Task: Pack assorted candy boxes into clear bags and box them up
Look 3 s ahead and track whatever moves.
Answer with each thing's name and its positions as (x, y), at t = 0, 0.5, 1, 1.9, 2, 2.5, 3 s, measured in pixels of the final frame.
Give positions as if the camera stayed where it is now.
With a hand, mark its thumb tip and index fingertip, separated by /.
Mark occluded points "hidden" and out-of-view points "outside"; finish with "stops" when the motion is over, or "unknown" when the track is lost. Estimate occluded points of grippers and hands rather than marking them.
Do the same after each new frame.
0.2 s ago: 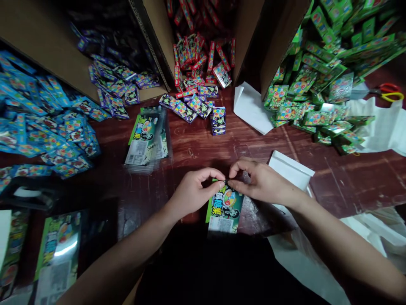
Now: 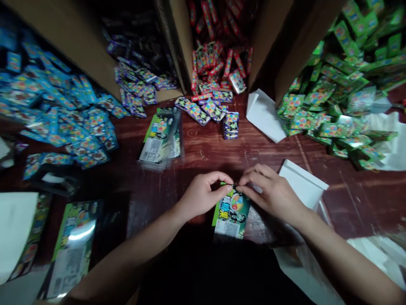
clear bag with green printed card: (232, 213) (106, 233) (62, 233) (28, 263) stops
clear bag with green printed card: (156, 137) (156, 137) (165, 159) (209, 197) (223, 205) (214, 180) (210, 176)
left hand: (233, 187)/(235, 185) (152, 227)/(107, 187) (100, 220)/(51, 203) (225, 191)/(228, 186) (232, 209)/(234, 194) (216, 175)/(215, 170) (98, 158)/(90, 139)
right hand: (244, 189)/(243, 183) (175, 193)/(172, 176) (175, 175)/(169, 173) (231, 180)/(232, 175) (241, 190)/(237, 185) (223, 178)/(225, 183) (219, 125)/(208, 95)

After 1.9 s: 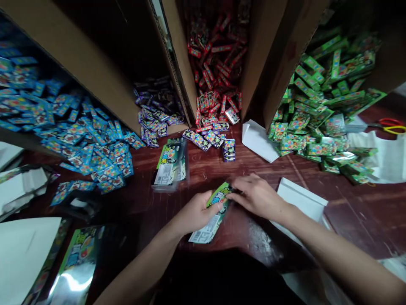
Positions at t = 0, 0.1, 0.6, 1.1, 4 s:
clear bag with green printed card: (211, 213) (223, 220) (216, 199) (212, 195) (212, 195)
left hand: (225, 207)/(228, 202) (231, 222)/(234, 210) (217, 193)/(216, 189) (116, 183)/(112, 167) unknown
right hand: (229, 196)/(230, 192) (239, 205)/(235, 200) (223, 196)/(226, 202) (217, 150)/(207, 128) (275, 164)/(269, 158)

